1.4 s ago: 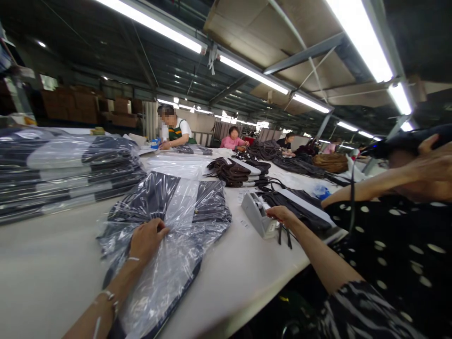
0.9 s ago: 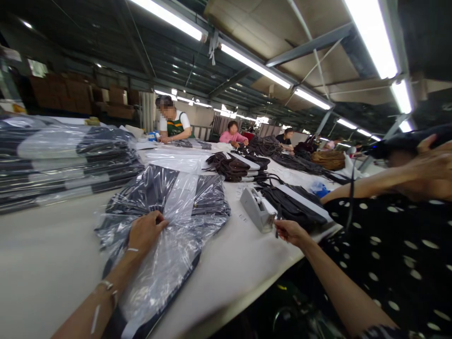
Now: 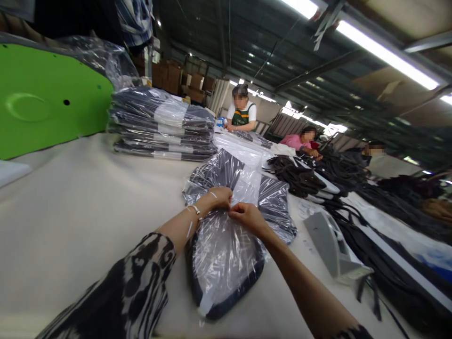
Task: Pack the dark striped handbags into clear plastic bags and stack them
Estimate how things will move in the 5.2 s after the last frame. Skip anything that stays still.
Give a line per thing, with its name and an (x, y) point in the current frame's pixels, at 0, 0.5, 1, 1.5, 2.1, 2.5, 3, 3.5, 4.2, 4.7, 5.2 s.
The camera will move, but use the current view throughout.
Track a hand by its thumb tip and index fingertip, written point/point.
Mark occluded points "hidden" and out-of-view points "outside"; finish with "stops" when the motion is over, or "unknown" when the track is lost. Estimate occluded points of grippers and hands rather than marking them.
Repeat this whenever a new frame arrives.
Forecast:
dark striped handbag in clear plastic bag: (234, 217) (234, 216) (235, 217) (234, 215) (236, 215) (233, 214) (236, 210) (219, 217) (203, 225) (202, 227) (204, 222)
left hand: (228, 211)/(228, 206) (226, 206)/(227, 206) (226, 210)/(227, 206) (224, 208)/(227, 204) (224, 209)/(228, 203) (224, 206)/(228, 199) (221, 206)/(227, 204) (182, 196)/(189, 195) (275, 261)/(273, 250) (264, 258)/(266, 257) (252, 269)/(253, 271)
right hand: (231, 214)/(230, 216) (230, 210)/(232, 212) (229, 210)/(236, 207) (227, 198)/(236, 181) (230, 185)/(233, 179) (229, 181)/(230, 176) (289, 201)/(294, 200) (253, 259)/(246, 239) (292, 276)/(284, 267) (270, 255)/(267, 234) (266, 265)/(259, 269)

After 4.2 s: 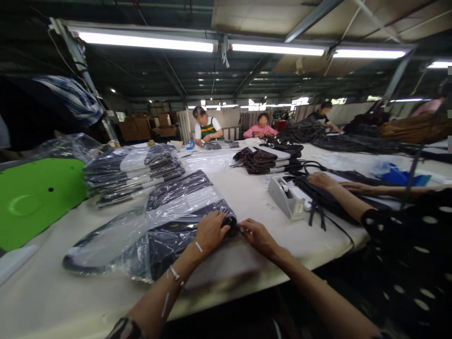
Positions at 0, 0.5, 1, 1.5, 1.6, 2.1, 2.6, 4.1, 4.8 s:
left hand: (227, 226)/(226, 220) (222, 228)/(225, 227) (214, 238)/(216, 240) (215, 252)/(219, 239) (216, 252)/(219, 238) (205, 246)/(204, 231) (200, 241)/(203, 230) (205, 247)/(209, 237) (207, 248)/(210, 237)
right hand: (245, 231)/(238, 228) (232, 225)/(225, 212) (224, 232)/(219, 236) (227, 238)/(216, 238) (226, 238)/(216, 238) (215, 234)/(204, 228) (209, 238)/(199, 230) unknown

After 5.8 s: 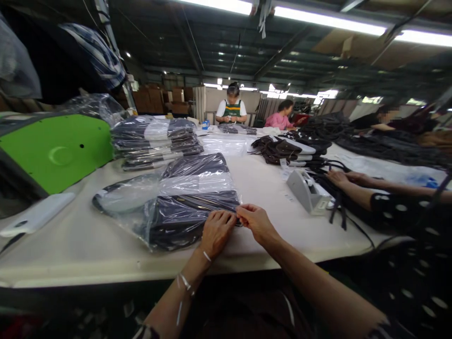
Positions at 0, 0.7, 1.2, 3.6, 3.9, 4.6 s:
dark striped handbag in clear plastic bag: (180, 200) (175, 199) (179, 200) (186, 224) (217, 216) (219, 184)
piece of clear tape: (239, 210) (236, 219) (236, 223) hidden hidden hidden
left hand: (234, 223)/(237, 218) (233, 223)/(235, 218) (232, 222)/(235, 215) (153, 248)/(150, 220) unknown
right hand: (235, 209)/(238, 209) (236, 219)/(243, 217) (236, 221)/(246, 220) (242, 214)/(245, 213) (268, 214)/(267, 216) (253, 221)/(246, 211)

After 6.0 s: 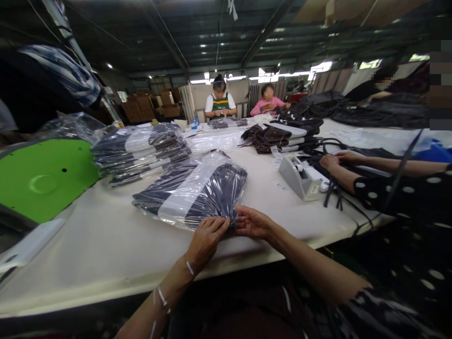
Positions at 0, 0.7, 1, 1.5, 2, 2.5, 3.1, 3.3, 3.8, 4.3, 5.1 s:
dark striped handbag in clear plastic bag: (196, 190) (196, 192) (195, 192) (195, 191) (189, 191) (185, 195) (186, 194) (185, 197) (189, 196) (186, 197) (186, 198)
piece of clear tape: hidden hidden hidden hidden hidden hidden (322, 176) (319, 190) (242, 213) (223, 223) (222, 226)
left hand: (219, 231)/(231, 221) (218, 219)/(229, 226) (223, 213)/(233, 226) (224, 220)/(230, 225) (222, 224)/(224, 222) (221, 227)/(218, 222) (221, 227)/(218, 222) (221, 227)/(219, 223) (221, 224)/(222, 226) (220, 225)/(224, 224) (216, 224)/(217, 225)
right hand: (233, 209)/(233, 215) (226, 212)/(231, 210) (225, 217)/(230, 211) (226, 215)/(227, 220) (225, 218)/(223, 218) (311, 168)/(316, 175) (321, 177)/(325, 179) (321, 190)/(326, 193) (246, 212)/(253, 217) (221, 220)/(234, 225) (224, 237)/(225, 223)

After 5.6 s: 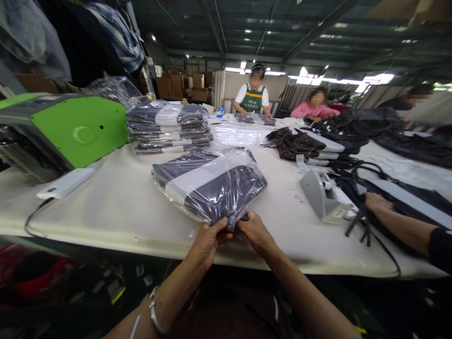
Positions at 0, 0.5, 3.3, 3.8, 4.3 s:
dark striped handbag in clear plastic bag: (210, 185) (215, 190) (162, 112) (174, 108) (172, 110)
left hand: (229, 219)/(228, 218) (260, 240)/(257, 233) (158, 107)/(161, 112) (182, 105)/(185, 105) (197, 125)/(196, 123)
right hand: (231, 223)/(234, 213) (250, 219)/(251, 216) unknown

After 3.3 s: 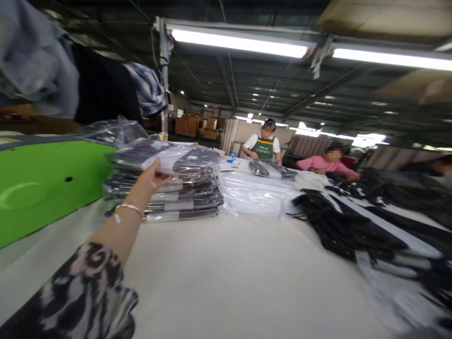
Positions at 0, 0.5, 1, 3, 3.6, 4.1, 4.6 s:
dark striped handbag in clear plastic bag: (168, 158) (182, 155) stops
dark brown handbag with white band: (357, 224) (357, 224) (357, 224) (366, 225) (389, 175) (422, 319) outside
left hand: (160, 161)/(162, 166) (192, 160)/(196, 160) (208, 191)/(206, 189) unknown

